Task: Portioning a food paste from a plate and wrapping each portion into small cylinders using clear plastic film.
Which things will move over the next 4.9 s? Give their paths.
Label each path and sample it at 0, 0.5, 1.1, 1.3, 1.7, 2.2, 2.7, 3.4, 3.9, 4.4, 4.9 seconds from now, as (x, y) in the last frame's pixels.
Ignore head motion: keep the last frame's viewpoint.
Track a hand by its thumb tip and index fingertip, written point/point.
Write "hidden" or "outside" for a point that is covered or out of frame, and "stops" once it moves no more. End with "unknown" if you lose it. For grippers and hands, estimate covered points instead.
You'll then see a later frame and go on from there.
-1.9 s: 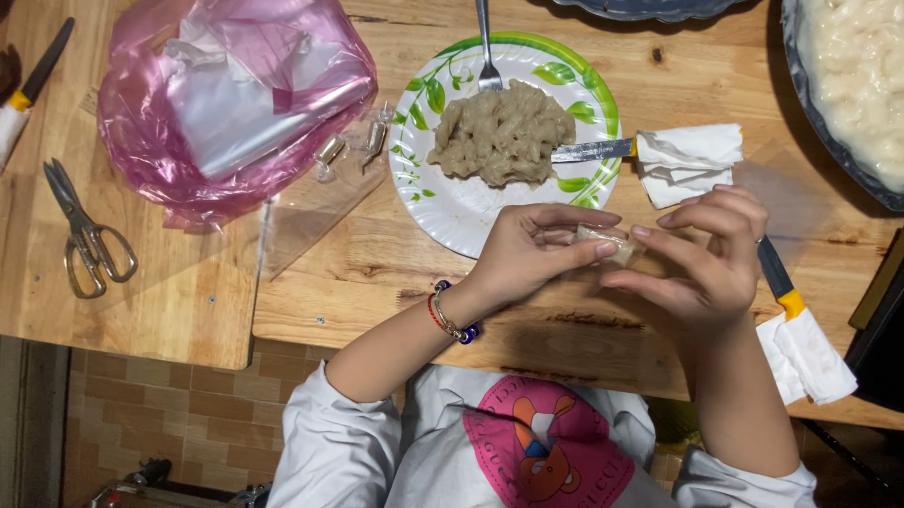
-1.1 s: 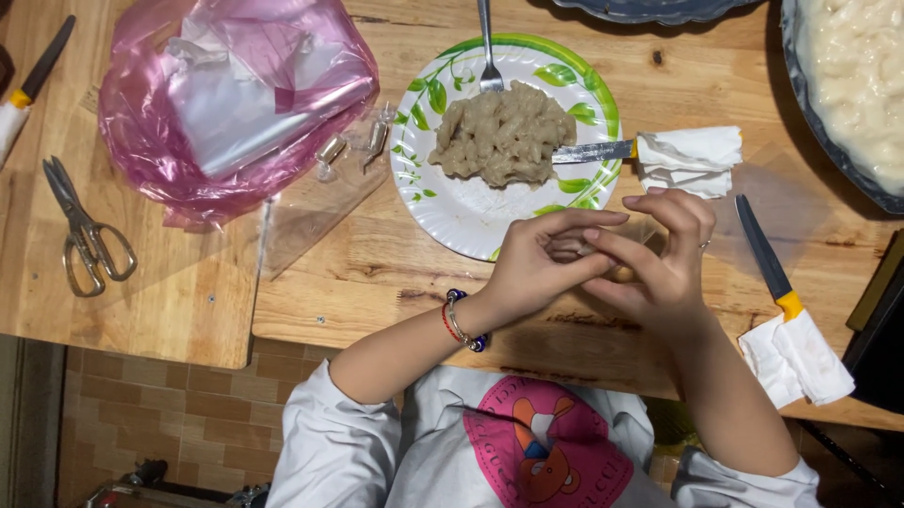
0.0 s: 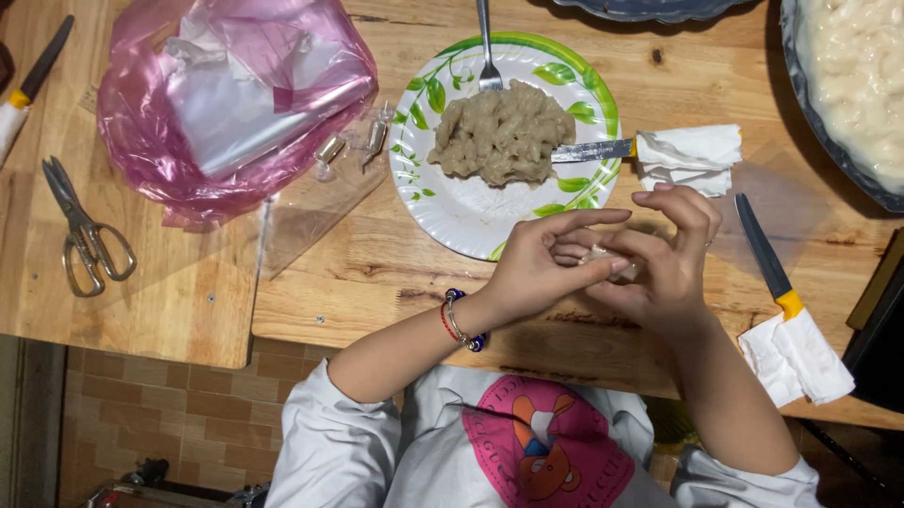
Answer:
paste portion in clear plastic film: (609, 262) (603, 260) (593, 223) stops
left hand: (610, 268)/(623, 216) (612, 264)/(626, 218) (590, 229)/(595, 179) (594, 237)/(598, 186) (595, 237)/(598, 191) (592, 236)/(596, 193) (593, 236)/(599, 187) (600, 241)/(605, 221) stops
right hand: (578, 267)/(617, 238) (576, 261)/(609, 244) (701, 234)/(699, 178) (633, 232)/(623, 218) (652, 226)/(664, 228) (621, 243)/(622, 232) (617, 243)/(620, 232) (626, 238)/(635, 233) (638, 230)/(637, 224) (642, 224)/(642, 218) (631, 234)/(623, 220)

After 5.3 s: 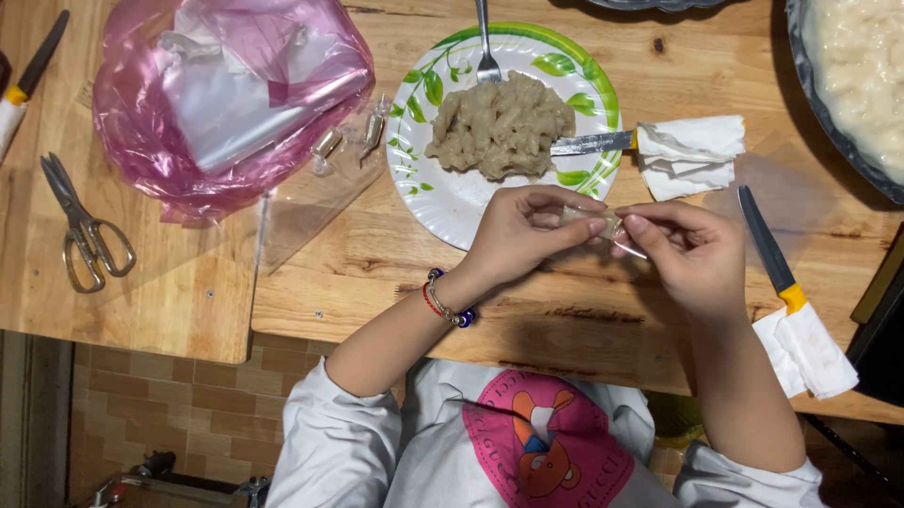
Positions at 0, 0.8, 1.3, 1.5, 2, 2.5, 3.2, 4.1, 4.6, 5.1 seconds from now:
paste portion in clear plastic film: (593, 220) (590, 228) (590, 234) (592, 238) (592, 246) (595, 239) (601, 237) (602, 236) (601, 234) (610, 218)
left hand: (591, 226)/(600, 209) (589, 234)/(600, 216) (589, 239)/(598, 224) (593, 243)/(600, 230) (599, 255)/(603, 243) (601, 249)/(604, 229) (598, 245)/(607, 228) (591, 242)/(599, 229) (591, 241)/(599, 226) (599, 235)/(608, 205)
right hand: (634, 221)/(626, 211) (621, 238)/(612, 221) (623, 235)/(622, 230) (622, 237)/(621, 234) (631, 245)/(621, 239) (619, 259)/(621, 236) (622, 250)/(623, 228) (606, 253)/(610, 223) (603, 252)/(604, 220) (618, 231)/(618, 207)

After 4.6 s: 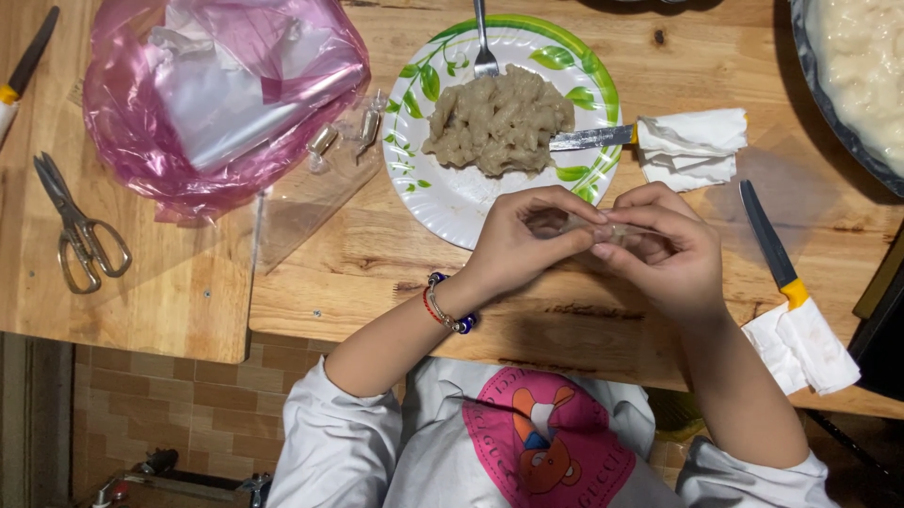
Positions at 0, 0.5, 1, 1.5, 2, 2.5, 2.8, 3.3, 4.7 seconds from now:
paste portion in clear plastic film: (600, 230) (610, 214) (609, 218) (580, 203) (577, 222) (575, 213) (574, 214) (570, 219) (577, 240)
left hand: (591, 238)/(598, 222) (599, 231)/(608, 200) (595, 231)/(605, 203) (567, 212)/(574, 191) (552, 226)/(561, 215) (555, 224)/(552, 200) (556, 221)/(548, 209) (552, 224)/(552, 215) (549, 250)/(556, 241)
right hand: (603, 248)/(604, 216) (618, 227)/(618, 202) (616, 230)/(618, 205) (597, 217)/(593, 193) (586, 238)/(592, 218) (584, 238)/(583, 205) (584, 232)/(580, 209) (585, 235)/(585, 216) (595, 255)/(602, 253)

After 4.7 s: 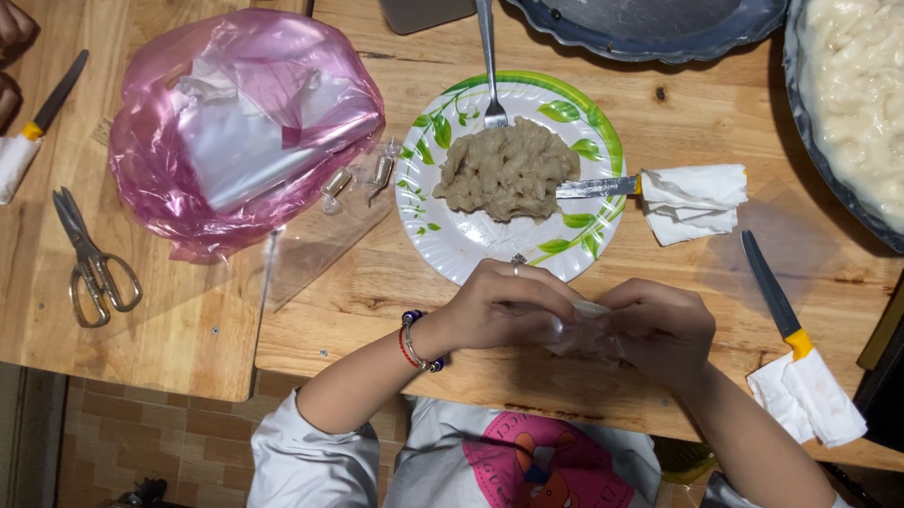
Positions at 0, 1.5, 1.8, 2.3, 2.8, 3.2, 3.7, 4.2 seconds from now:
paste portion in clear plastic film: (585, 310) (580, 306) (580, 307) (585, 306) (588, 302) (583, 300) (582, 294) (583, 292)
left hand: (557, 320)/(564, 313) (552, 323)/(562, 316) (555, 331)/(563, 319) (563, 321)/(571, 316) (565, 314)/(575, 306) (570, 316)/(583, 286) (571, 318)/(584, 282) (563, 302)/(577, 277)
right hand: (602, 324)/(609, 323) (627, 342)/(619, 317) (603, 329)/(596, 300) (593, 323)/(597, 298) (590, 313)/(599, 293) (594, 317)/(603, 290) (591, 310)/(602, 285) (594, 315)/(593, 281)

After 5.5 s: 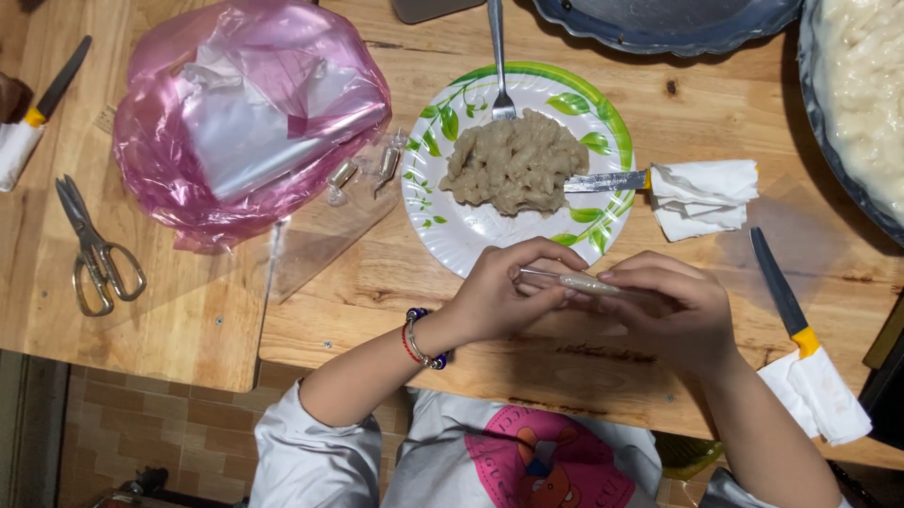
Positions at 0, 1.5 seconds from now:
right hand: (603, 304)/(603, 278) (631, 299)/(624, 291)

